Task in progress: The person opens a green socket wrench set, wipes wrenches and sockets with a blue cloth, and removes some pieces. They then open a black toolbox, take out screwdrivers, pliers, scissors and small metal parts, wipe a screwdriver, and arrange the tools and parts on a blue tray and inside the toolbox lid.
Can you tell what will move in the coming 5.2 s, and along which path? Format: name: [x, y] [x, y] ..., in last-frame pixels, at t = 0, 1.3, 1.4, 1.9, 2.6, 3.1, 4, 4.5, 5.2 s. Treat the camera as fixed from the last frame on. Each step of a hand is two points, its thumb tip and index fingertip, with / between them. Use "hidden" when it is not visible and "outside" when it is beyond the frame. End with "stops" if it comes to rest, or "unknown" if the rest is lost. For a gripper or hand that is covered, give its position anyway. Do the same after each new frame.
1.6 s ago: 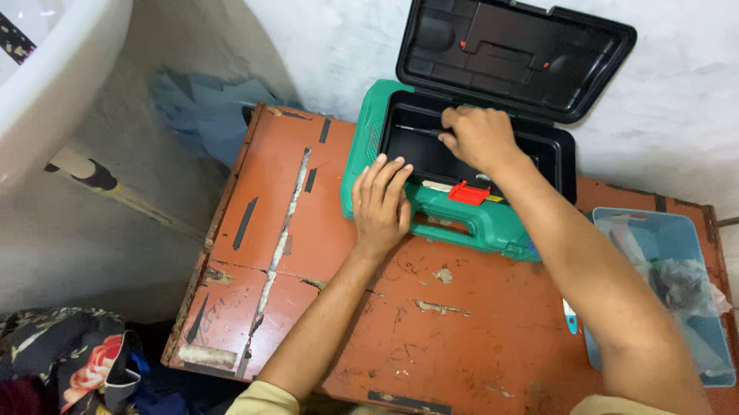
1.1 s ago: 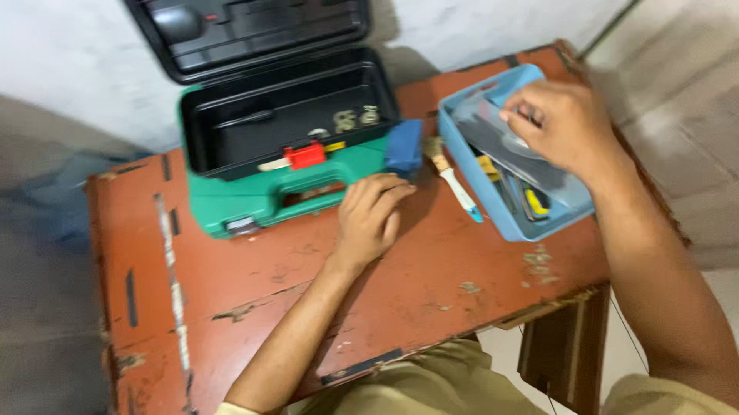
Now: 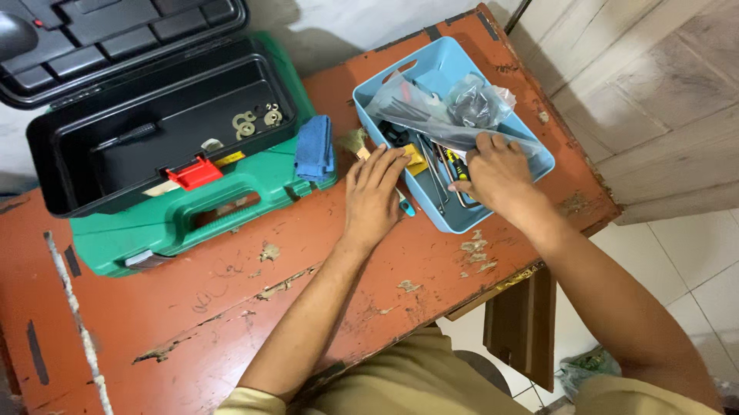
long screwdriver with yellow and black handle: [450, 158] [383, 142] [345, 137] [185, 173] [187, 201] [220, 206] [205, 200] [229, 212] [236, 210]
folded blue cloth: [314, 148] [314, 148] [314, 148] [312, 147] [219, 173] [253, 150] [287, 118] [259, 168] [257, 182]
clear plastic bag of black cable ties: [445, 124] [446, 143] stops
left hand: [389, 193]/[405, 157] [407, 160]/[416, 130] [379, 163]/[381, 133] [222, 206]/[223, 167] [212, 230]/[211, 200] [231, 239]/[217, 211] [208, 237]/[218, 213] [218, 239]/[230, 221] [225, 240]/[237, 222]
right hand: [454, 191]/[477, 165] [421, 193]/[423, 179] [388, 193]/[390, 178] [311, 141]/[319, 96] [236, 164]/[218, 163] [240, 153]/[245, 138] [280, 117]/[281, 111] [251, 174]/[244, 167] [250, 188]/[243, 180]

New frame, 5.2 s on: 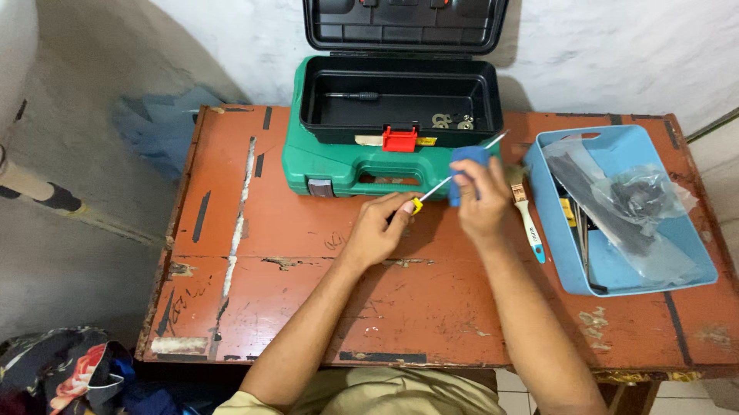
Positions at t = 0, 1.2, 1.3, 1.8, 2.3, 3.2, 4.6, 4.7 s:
long screwdriver with yellow and black handle: [441, 184] [441, 189] [442, 188] [448, 191] [440, 190] [432, 164] [401, 111] [403, 106]
folded blue cloth: [468, 171] [500, 161] [490, 164] [508, 161] [479, 165] [521, 174] [476, 137] [461, 151]
left hand: [410, 204]/[420, 195] [418, 218]/[416, 195] [419, 217]/[417, 193] [422, 222]/[424, 200] [418, 218]/[422, 201] [398, 194]/[400, 168] [361, 114]/[367, 104] [358, 104]/[364, 92]
right hand: [453, 173]/[454, 165] [495, 159]/[492, 152] [486, 162]/[480, 156] [493, 156]/[494, 149] [467, 165]/[468, 158] [520, 173]/[517, 163] [473, 146]/[481, 123] [472, 157]/[468, 149]

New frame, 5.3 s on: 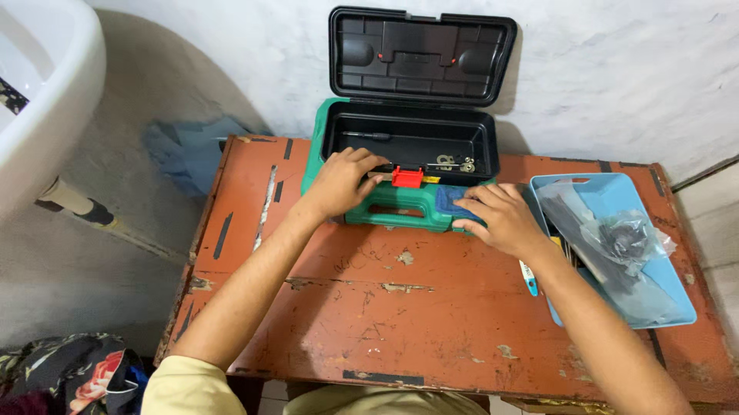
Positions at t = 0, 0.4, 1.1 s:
left hand: [378, 180]/[384, 164] [385, 186]/[387, 152] [379, 178]/[380, 145]
right hand: [457, 223]/[459, 201] [474, 192]/[478, 145] [475, 188]/[478, 147]

